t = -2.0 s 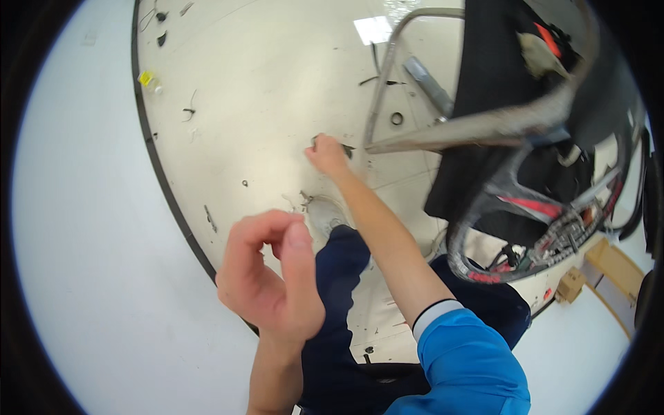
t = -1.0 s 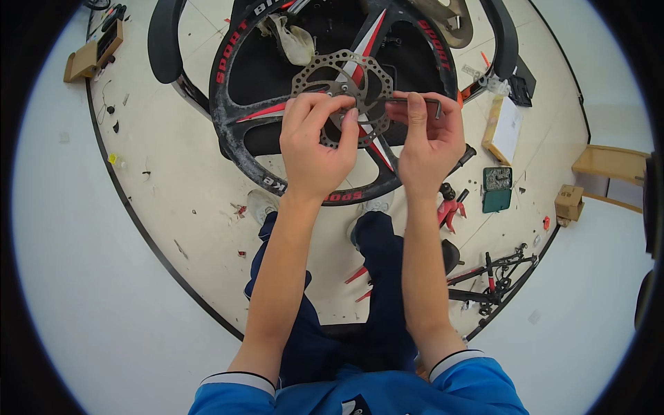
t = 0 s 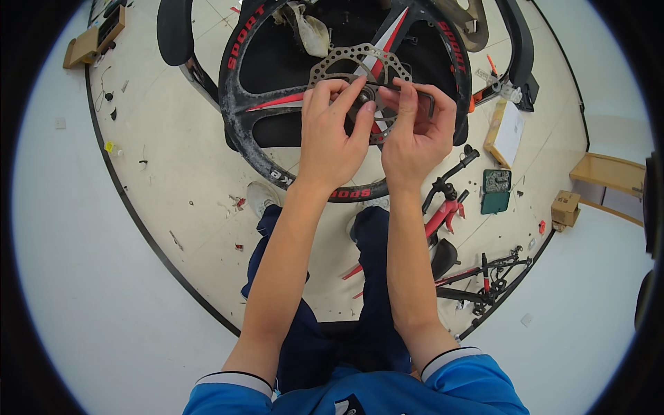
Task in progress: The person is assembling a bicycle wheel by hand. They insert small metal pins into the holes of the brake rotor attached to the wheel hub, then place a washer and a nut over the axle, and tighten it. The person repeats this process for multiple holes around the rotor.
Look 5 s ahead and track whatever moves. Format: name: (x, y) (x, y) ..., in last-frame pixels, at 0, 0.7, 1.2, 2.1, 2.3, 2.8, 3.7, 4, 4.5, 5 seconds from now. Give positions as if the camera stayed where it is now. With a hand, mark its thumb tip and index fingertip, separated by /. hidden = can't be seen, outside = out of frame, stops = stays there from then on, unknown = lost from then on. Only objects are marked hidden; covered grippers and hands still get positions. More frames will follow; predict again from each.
black three-spoke bicycle wheel with brake rotor: (355, 94) (353, 91) (353, 94) (353, 88) (353, 88) (353, 88) (353, 88) (353, 88) (370, 106) (359, 92)
black L-shaped hex key: (403, 92) (393, 105) (399, 108) (386, 114) (380, 108) (378, 109) (368, 104) (399, 157) (433, 231) (428, 264)
left hand: (371, 111)/(363, 81) (365, 113)/(365, 80) (369, 125)/(367, 83) (379, 114)/(381, 95) (383, 114)/(377, 94) (370, 106)/(368, 90) (352, 110)/(362, 95) (355, 104)/(364, 86) (371, 248)/(369, 228) (333, 321)/(334, 299)
right hand: (405, 87)/(414, 84) (364, 84)/(375, 90) (374, 89)/(380, 80) (371, 102)/(371, 83) (372, 101)/(372, 86) (371, 100)/(373, 93) (354, 101)/(361, 87) (348, 102)/(356, 78) (426, 239)/(433, 229) (422, 271)/(422, 265)

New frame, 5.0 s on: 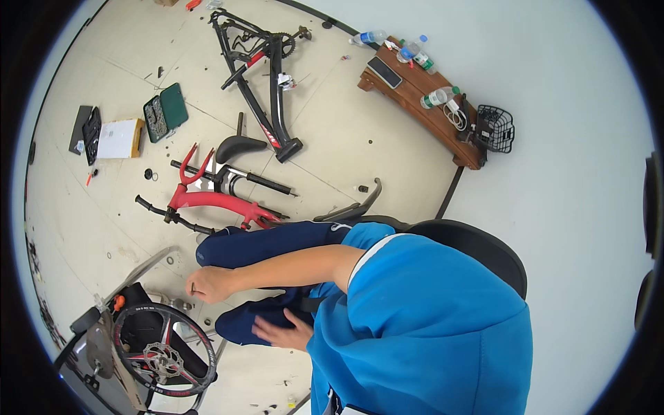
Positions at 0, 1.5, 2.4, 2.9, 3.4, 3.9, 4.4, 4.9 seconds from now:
black L-shaped hex key: (193, 288) (161, 350) (159, 350) (159, 352) (154, 354) (141, 353) (152, 361) (157, 356)
left hand: (283, 310)/(262, 317) (175, 365)/(174, 367) (170, 358)/(172, 370) (171, 357)/(171, 369) (171, 356)/(170, 368) (168, 363)/(166, 371) (161, 358)/(158, 361) (162, 357)/(156, 361)
right hand: (198, 294)/(195, 295) (153, 349)/(161, 347) (155, 353)/(158, 346) (158, 355)/(156, 346) (154, 355)/(152, 349) (135, 356)/(140, 352) (149, 362)/(151, 359) (161, 361)/(157, 365)

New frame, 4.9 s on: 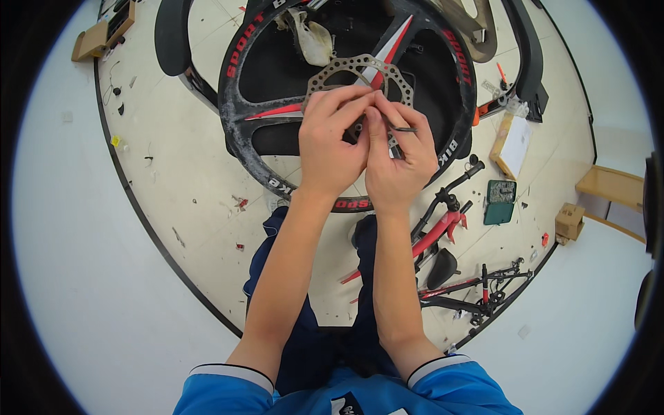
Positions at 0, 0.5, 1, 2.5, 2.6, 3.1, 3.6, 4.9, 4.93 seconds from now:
black L-shaped hex key: (390, 122) (350, 126) (357, 129) (349, 160) (349, 161) (354, 153) (342, 146) (348, 158) (351, 156)
left hand: (370, 115)/(374, 95) (350, 124)/(355, 102) (358, 124)/(368, 103) (341, 138)/(352, 113) (340, 138)/(350, 111) (340, 130)/(351, 108) (342, 123)/(348, 105) (342, 124)/(342, 112) (343, 123)/(343, 111)
right hand: (373, 117)/(377, 100) (354, 129)/(366, 115) (356, 133)/(359, 112) (347, 158)/(343, 131) (347, 157)/(342, 131) (341, 141)/(352, 127) (329, 156)/(343, 128) (354, 154)/(342, 134) (351, 157)/(343, 134)

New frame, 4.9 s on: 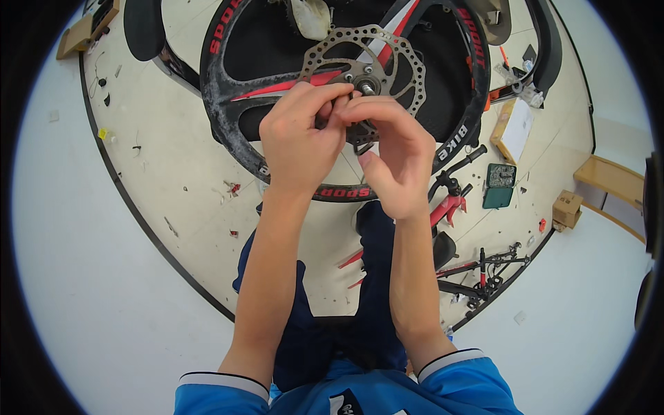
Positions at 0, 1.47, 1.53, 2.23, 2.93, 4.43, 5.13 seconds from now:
black L-shaped hex key: (355, 141) (374, 133) (374, 133) (378, 110) (411, 91) (361, 88) (373, 93)
left hand: (344, 102)/(345, 88) (354, 101)/(352, 82) (355, 99)/(352, 81) (350, 92)/(345, 82) (350, 91)/(347, 83) (359, 97)/(357, 81) (345, 98)/(345, 78)
right hand: (357, 143)/(348, 115) (340, 122)/(348, 95) (340, 120)/(350, 95) (345, 101)/(351, 79) (432, 80)/(429, 63) (360, 97)/(361, 63) (359, 105)/(363, 84)

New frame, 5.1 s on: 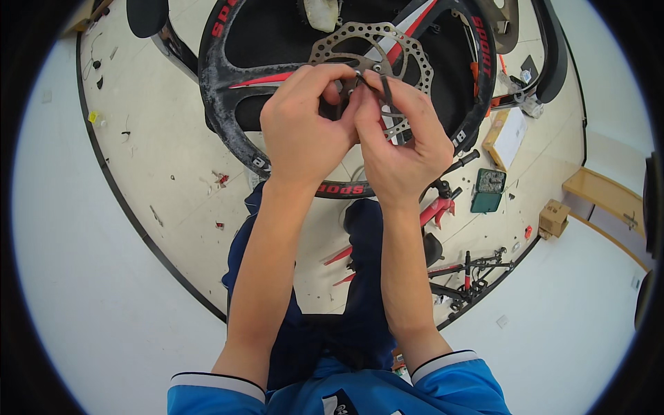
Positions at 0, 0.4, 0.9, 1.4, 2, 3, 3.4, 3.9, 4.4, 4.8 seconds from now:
black L-shaped hex key: (380, 90) (382, 117) (424, 102) (405, 114) (388, 142) (365, 127) (358, 139) (360, 133) (350, 115) (342, 108)
left hand: (349, 93)/(352, 72) (359, 94)/(360, 74) (341, 90)/(350, 73) (342, 104)/(346, 92) (346, 111)/(349, 97) (346, 110)/(346, 100) (341, 110)/(339, 105) (344, 108)/(341, 103) (335, 89)/(331, 93) (315, 81)/(306, 85)
right hand: (365, 101)/(372, 81) (356, 97)/(378, 80) (390, 94)/(401, 78) (381, 107)/(396, 94) (364, 116)/(372, 104) (354, 122)/(356, 123) (334, 121)/(337, 125) (335, 115)/(337, 122) (334, 105)/(324, 112) (334, 103)/(319, 112)

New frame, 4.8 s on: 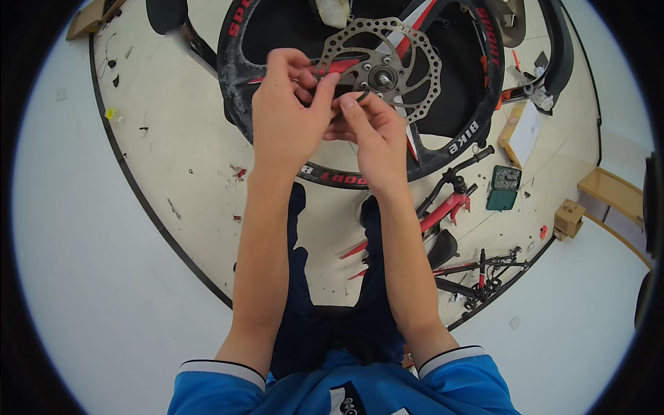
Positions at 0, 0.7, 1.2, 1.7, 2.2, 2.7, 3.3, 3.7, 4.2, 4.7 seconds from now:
black L-shaped hex key: (355, 101) (342, 118) (359, 104) (370, 103) (354, 96) (375, 102) (385, 93) stops
left hand: (329, 74)/(320, 79) (328, 70)/(330, 91) (353, 61)/(351, 63) (356, 43)/(349, 45) (344, 36)/(351, 56) (349, 35)/(354, 58) (350, 34)/(357, 54) (352, 33)/(356, 53) stops
right hand: (347, 95)/(333, 105) (357, 88)/(328, 102) (351, 99)/(339, 120) (356, 102)/(350, 124) (359, 94)/(343, 125) (385, 91)/(388, 136) (388, 95)/(404, 122) (388, 99)/(404, 125) (384, 96)/(402, 124) (382, 101)/(389, 124)

